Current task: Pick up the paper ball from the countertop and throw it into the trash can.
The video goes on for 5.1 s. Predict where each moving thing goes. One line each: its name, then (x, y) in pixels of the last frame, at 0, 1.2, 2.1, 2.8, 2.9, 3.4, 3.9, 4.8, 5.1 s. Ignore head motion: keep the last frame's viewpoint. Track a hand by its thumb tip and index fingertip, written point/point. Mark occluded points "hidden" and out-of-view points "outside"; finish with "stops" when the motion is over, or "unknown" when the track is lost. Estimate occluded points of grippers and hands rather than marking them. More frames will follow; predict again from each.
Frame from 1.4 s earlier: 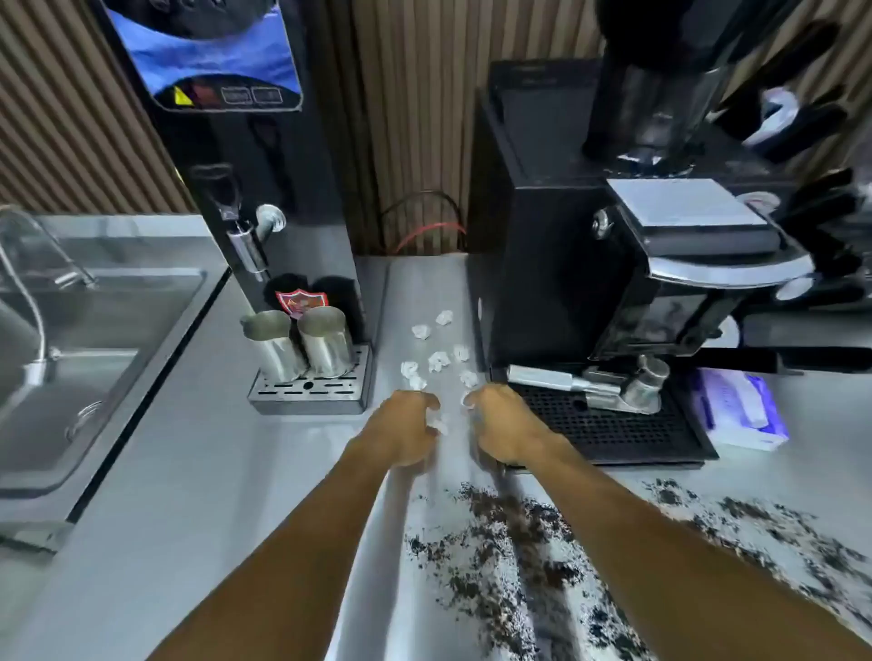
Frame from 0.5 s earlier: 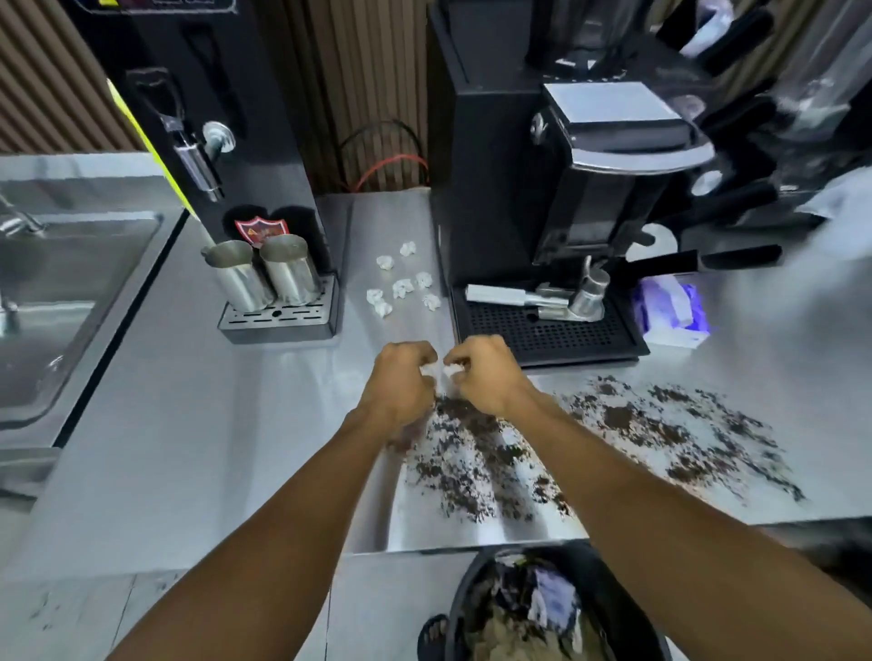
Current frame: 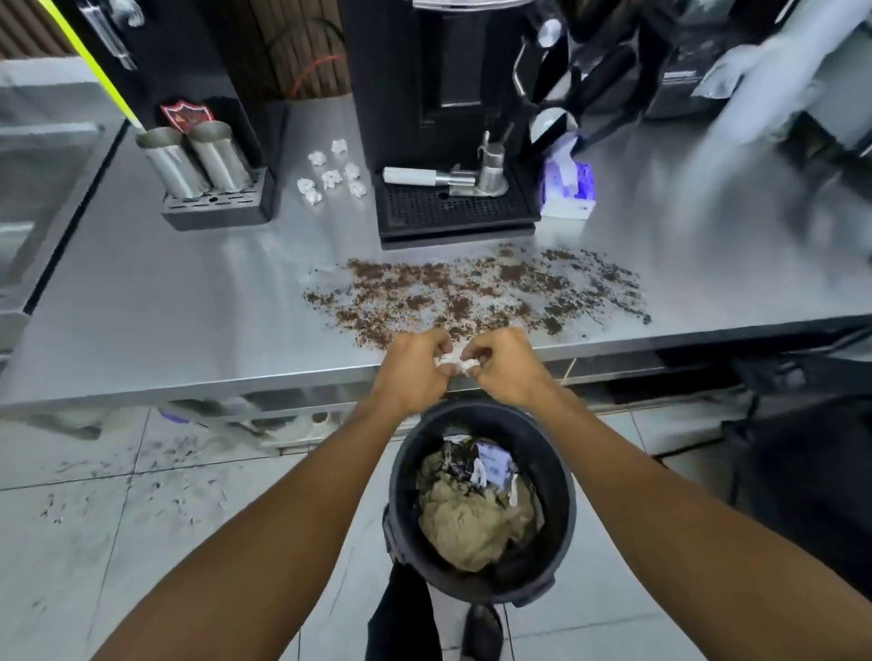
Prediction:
crumpled white paper ball: (312, 196) (312, 196) (322, 209) (419, 319) (445, 352) (492, 482) hidden hidden hidden
crumpled white paper ball: (357, 189) (357, 189) (343, 208) (443, 319) (469, 362) (509, 486) hidden hidden hidden
left hand: (453, 369)/(447, 358) (354, 270)/(364, 278) (314, 207)/(323, 205) (414, 325)/(422, 316) (438, 360)/(446, 354) (487, 494)/(498, 485) (398, 344)/(415, 343) (299, 194)/(311, 195) (306, 189)/(313, 181)
right hand: (476, 372)/(465, 363) (417, 280)/(396, 291) (355, 209)/(341, 212) (443, 329)/(434, 316) (469, 372)/(461, 364) (515, 507)/(505, 485) (451, 354)/(436, 346) (332, 186)/(322, 186) (336, 194)/(322, 190)

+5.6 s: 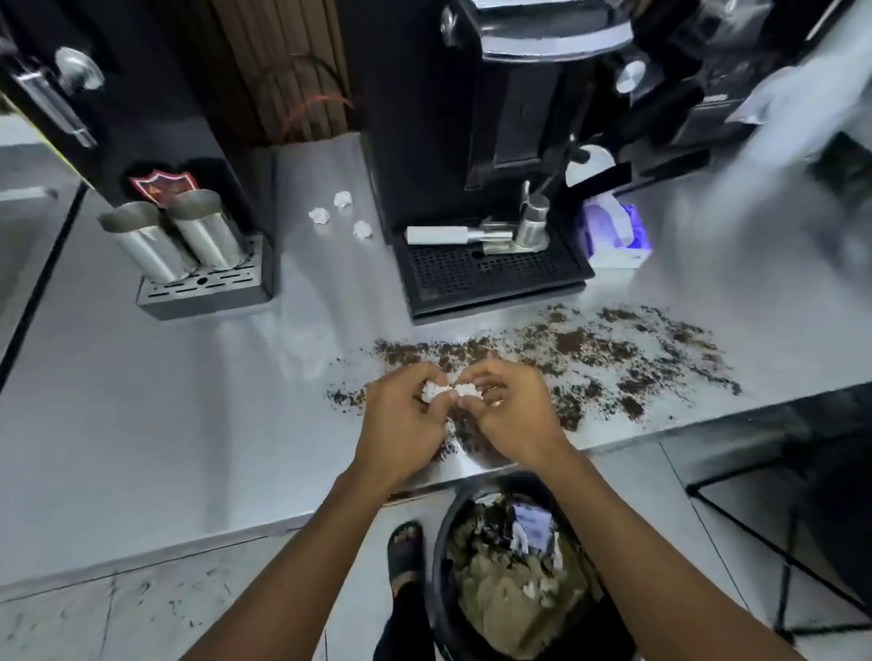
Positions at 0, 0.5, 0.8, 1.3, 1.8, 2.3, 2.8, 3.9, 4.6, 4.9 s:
crumpled white paper ball: (433, 391) (582, 607) (599, 658) hidden hidden hidden hidden hidden hidden hidden
crumpled white paper ball: (467, 391) (614, 603) (628, 644) hidden hidden hidden hidden hidden hidden hidden
crumpled white paper ball: (362, 229) (362, 229) (362, 229) (362, 229) (362, 229) (358, 243) (353, 259) (611, 619) hidden hidden
crumpled white paper ball: (319, 215) (319, 215) (319, 215) (319, 215) (319, 215) (324, 228) (331, 242) (593, 619) hidden hidden
crumpled white paper ball: (342, 199) (342, 199) (342, 199) (342, 199) (342, 199) (337, 220) (332, 244) (590, 616) hidden hidden
left hand: (454, 394)/(451, 385) (578, 618)/(591, 616) outside/(615, 654) (480, 517)/(509, 512) (340, 286)/(344, 258) (330, 232)/(348, 184) (322, 251)/(344, 241) (595, 641)/(600, 615) (591, 499)/(625, 501) (635, 340)/(659, 341)
right hand: (460, 402)/(458, 383) (624, 619)/(610, 604) outside/(623, 641) (532, 503)/(523, 491) (364, 282)/(354, 267) (354, 239)/(347, 231) (363, 260)/(346, 260) (627, 640)/(617, 636) (667, 497)/(637, 475) (680, 347)/(668, 334)

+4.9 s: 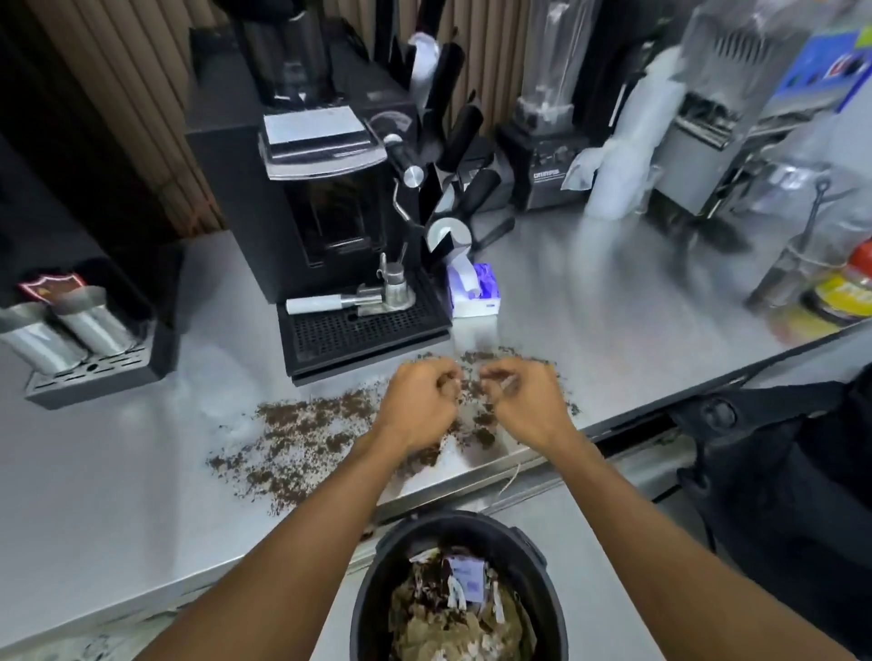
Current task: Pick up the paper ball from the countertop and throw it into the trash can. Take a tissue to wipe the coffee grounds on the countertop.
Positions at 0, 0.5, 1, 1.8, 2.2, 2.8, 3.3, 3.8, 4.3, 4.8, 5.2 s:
white tissue: (465, 273) (469, 272) (470, 288) (461, 307) (451, 320) (511, 331) (511, 322) (498, 357) (537, 334) (529, 343) (570, 364)
brown coffee grounds: (361, 429) (361, 429) (361, 429) (361, 429) (361, 429) (361, 429) (361, 429) (444, 415) (484, 396) stops
left hand: (449, 383)/(467, 382) (474, 285)/(469, 277) (472, 298)/(469, 296) (457, 283)/(461, 284) (450, 293)/(438, 274) (499, 316)/(515, 314) (489, 327)/(491, 333) (479, 357)/(484, 357) (507, 326)/(518, 328) (505, 332)/(513, 336) (541, 349)/(549, 354)
right hand: (488, 385)/(476, 376) (476, 295)/(476, 280) (478, 315)/(474, 282) (449, 326)/(447, 263) (445, 326)/(446, 334) (523, 324)/(513, 327) (527, 324)/(521, 322) (525, 360)/(505, 359) (561, 335)/(549, 331) (557, 346)/(546, 337) (596, 378)/(589, 372)

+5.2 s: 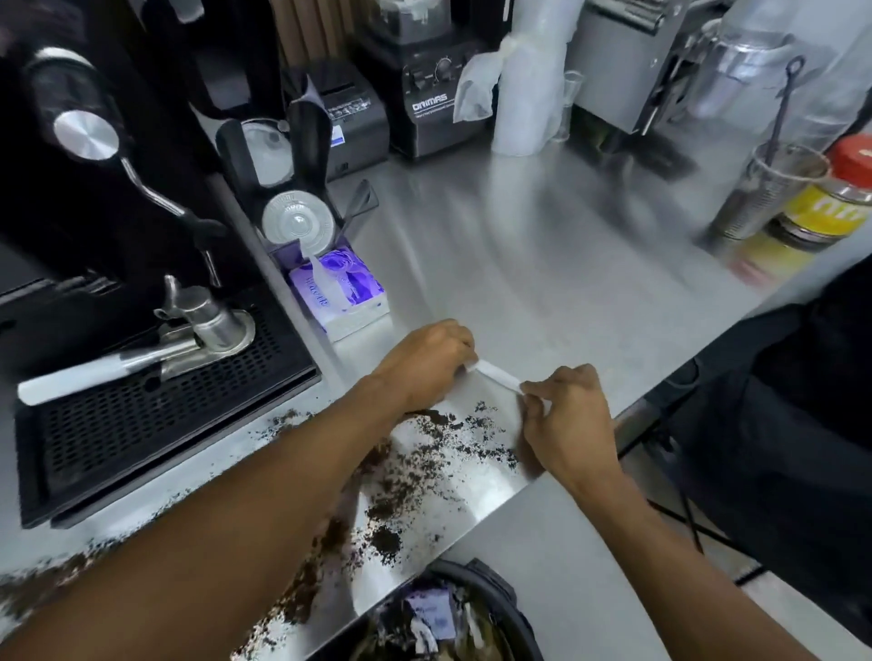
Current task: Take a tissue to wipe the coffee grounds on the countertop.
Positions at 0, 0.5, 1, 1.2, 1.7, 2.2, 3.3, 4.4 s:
white tissue: (497, 376) (415, 418) (500, 419) (423, 454) (409, 387) (349, 415) (259, 456) (118, 530)
brown coffee grounds: (375, 497) (291, 552) (334, 536) (295, 547) (305, 540) (256, 572) (203, 600) (161, 628)
left hand: (454, 363)/(467, 366) (372, 400)/(386, 397) (459, 397)/(469, 401) (386, 422)/(400, 431) (360, 381)/(363, 384) (305, 415)/(298, 425) (210, 460)/(218, 449) (56, 563)/(71, 540)
right hand: (533, 396)/(524, 388) (456, 452)/(437, 437) (533, 451)/(524, 443) (460, 512)/(441, 492) (440, 407)/(432, 403) (391, 439)/(373, 432) (312, 468)/(292, 460) (184, 525)/(160, 524)

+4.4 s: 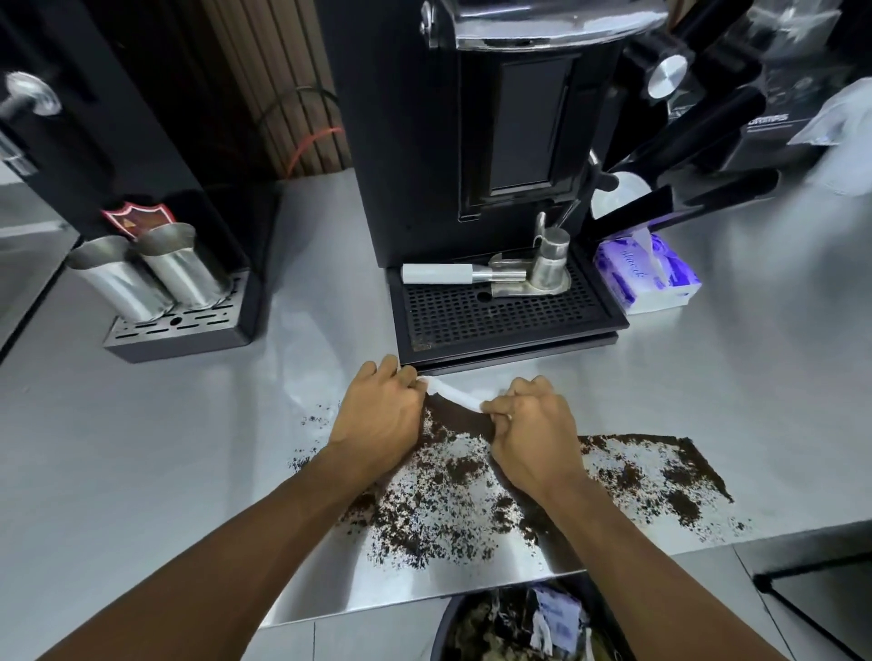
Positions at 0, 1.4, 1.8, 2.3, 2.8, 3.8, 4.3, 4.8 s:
white tissue: (454, 395) (403, 393) (382, 391) (364, 440) (318, 425) (297, 469) (389, 510) (343, 490)
brown coffee grounds: (470, 484) (452, 479) (446, 490) (449, 502) (453, 500) (453, 500) (495, 500) (489, 505)
left hand: (414, 399)/(415, 389) (367, 372)/(377, 375) (344, 377)/(353, 372) (312, 425)/(328, 423) (263, 437)/(289, 439) (235, 500)/(258, 497) (363, 580)/(375, 570) (357, 563)/(358, 552)
right hand: (503, 413)/(481, 405) (446, 400)/(430, 387) (424, 396)/(412, 385) (408, 433)/(389, 431) (378, 415)/(350, 420) (351, 438)/(326, 445) (415, 460)/(400, 471) (356, 442)/(340, 456)

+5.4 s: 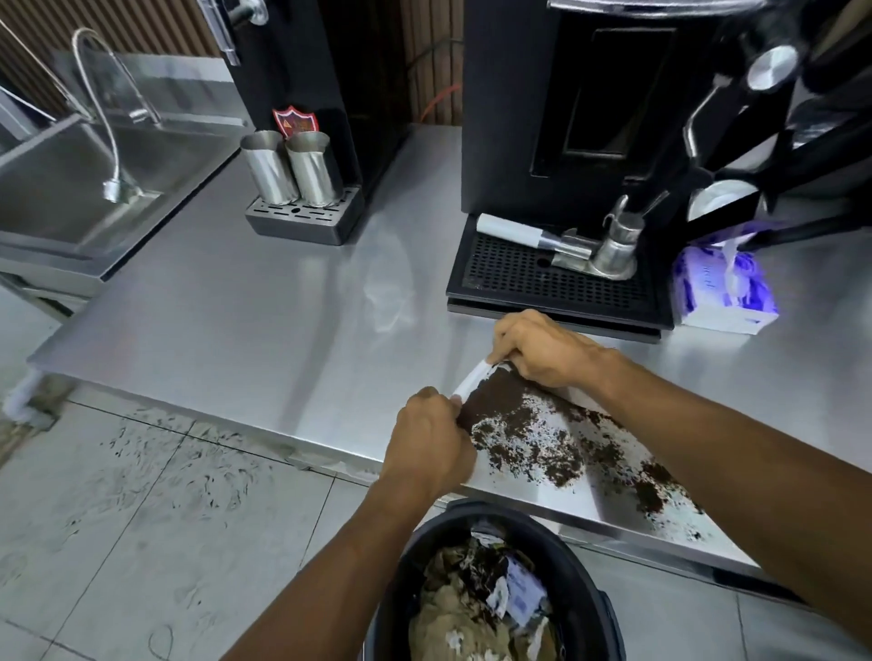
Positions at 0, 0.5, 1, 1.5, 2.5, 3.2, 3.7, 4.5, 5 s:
white tissue: (473, 380) (530, 390) (554, 411) (560, 436) (560, 485) (557, 512) (553, 497) (650, 399) (657, 418)
brown coffee grounds: (552, 436) (568, 445) (564, 453) (556, 466) (552, 518) (668, 477) stops
left hand: (452, 415)/(457, 405) (490, 406)/(507, 398) (508, 410)/(520, 411) (508, 440)/(531, 425) (505, 473)/(529, 461) (486, 497)/(525, 480) (492, 482)/(521, 470) (600, 383)/(623, 382) (601, 405)/(619, 411)
right hand: (504, 357)/(490, 363) (578, 382)/(557, 386) (616, 425)/(586, 414) (620, 457)/(594, 438) (626, 521)/(600, 494) (630, 548)/(597, 517) (630, 516)/(605, 501) (715, 418)/(690, 403) (712, 439)/(686, 427)

